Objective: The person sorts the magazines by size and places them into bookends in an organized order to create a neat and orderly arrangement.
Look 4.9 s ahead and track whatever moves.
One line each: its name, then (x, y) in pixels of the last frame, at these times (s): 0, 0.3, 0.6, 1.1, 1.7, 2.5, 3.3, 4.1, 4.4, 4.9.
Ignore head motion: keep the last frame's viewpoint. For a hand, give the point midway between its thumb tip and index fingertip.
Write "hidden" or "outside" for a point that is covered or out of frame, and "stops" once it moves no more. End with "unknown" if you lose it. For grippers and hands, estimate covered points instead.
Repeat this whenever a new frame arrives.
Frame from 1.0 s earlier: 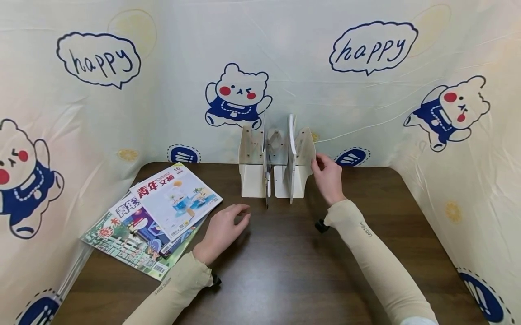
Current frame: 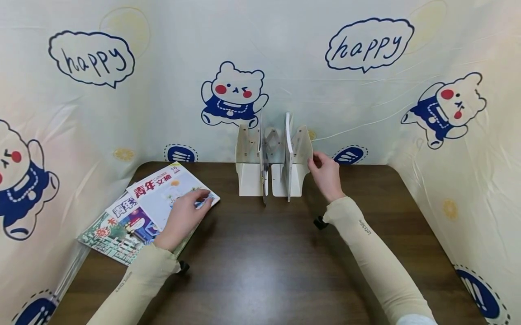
left hand: (203, 197) (185, 190) (168, 186) (145, 189) (138, 194) (133, 198) (132, 199) (140, 196) stops

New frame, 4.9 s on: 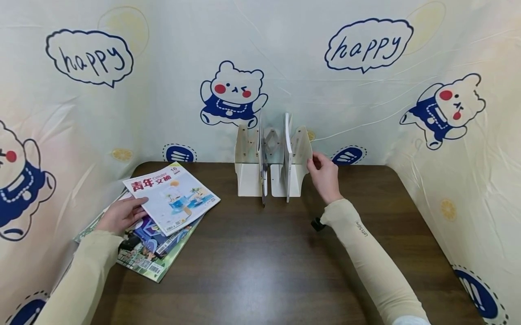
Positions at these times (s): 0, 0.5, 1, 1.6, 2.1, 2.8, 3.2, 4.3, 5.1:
white magazine with red title: (173, 199) (172, 195) (171, 188) (173, 181) (177, 180) (193, 182) (204, 183) (231, 193) (258, 184)
left hand: (139, 197) (139, 190) (138, 185) (144, 179) (153, 181) (169, 188) (178, 194) (204, 217) (237, 202)

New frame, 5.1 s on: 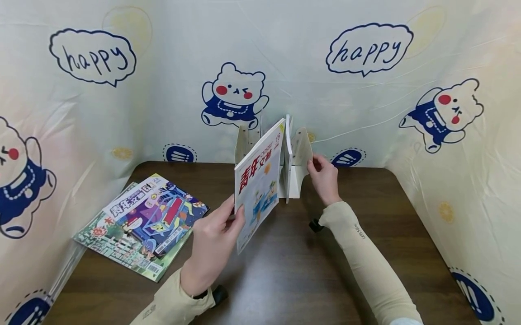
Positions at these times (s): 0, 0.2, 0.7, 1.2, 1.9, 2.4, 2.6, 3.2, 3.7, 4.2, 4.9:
white magazine with red title: (259, 184) (261, 181) (264, 172) (270, 162) (269, 153) stops
left hand: (238, 202) (242, 197) (248, 186) (255, 176) (255, 171) (256, 170) (256, 168) (259, 168) (262, 172) (262, 182) (260, 183)

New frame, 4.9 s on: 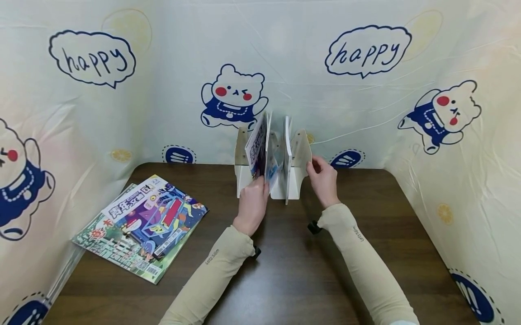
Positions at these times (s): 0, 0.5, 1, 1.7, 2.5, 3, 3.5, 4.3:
left hand: (259, 184) (254, 189) (251, 191) (251, 187) (256, 185) (255, 185) (253, 187) (228, 193)

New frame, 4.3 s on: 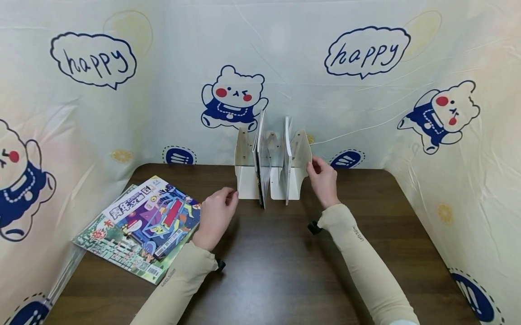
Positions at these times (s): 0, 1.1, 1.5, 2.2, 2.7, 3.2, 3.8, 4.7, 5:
left hand: (228, 194) (166, 199) (144, 207) (119, 225) (115, 228) (118, 228) (119, 225) (123, 222) (127, 219)

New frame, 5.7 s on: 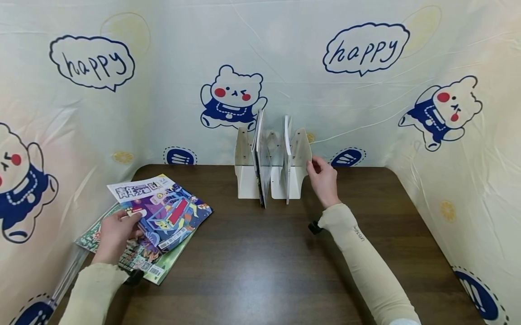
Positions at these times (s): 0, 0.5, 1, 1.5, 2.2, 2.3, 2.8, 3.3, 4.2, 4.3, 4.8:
purple illustrated magazine: (162, 212) (162, 209) (162, 202) (163, 194) (171, 189) (172, 189) (176, 187) (186, 189) (210, 197) (213, 197) (234, 198)
left hand: (129, 213) (130, 208) (133, 211) (137, 207) (149, 205) (150, 205) (154, 200) (162, 208) (184, 222) (187, 221) (206, 223)

